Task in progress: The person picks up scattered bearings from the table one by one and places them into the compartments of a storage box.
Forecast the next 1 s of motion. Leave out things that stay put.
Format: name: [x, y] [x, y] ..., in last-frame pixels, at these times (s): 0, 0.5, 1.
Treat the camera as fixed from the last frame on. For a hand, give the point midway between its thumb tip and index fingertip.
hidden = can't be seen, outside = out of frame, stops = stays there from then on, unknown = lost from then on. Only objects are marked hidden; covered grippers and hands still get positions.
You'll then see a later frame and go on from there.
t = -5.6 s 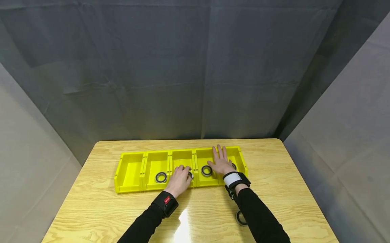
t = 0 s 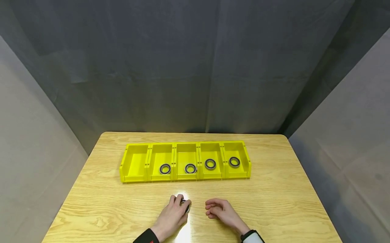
black and silver ring bearing: [185, 206] [154, 184] [137, 164]
left hand: [190, 206] [163, 183] [145, 162]

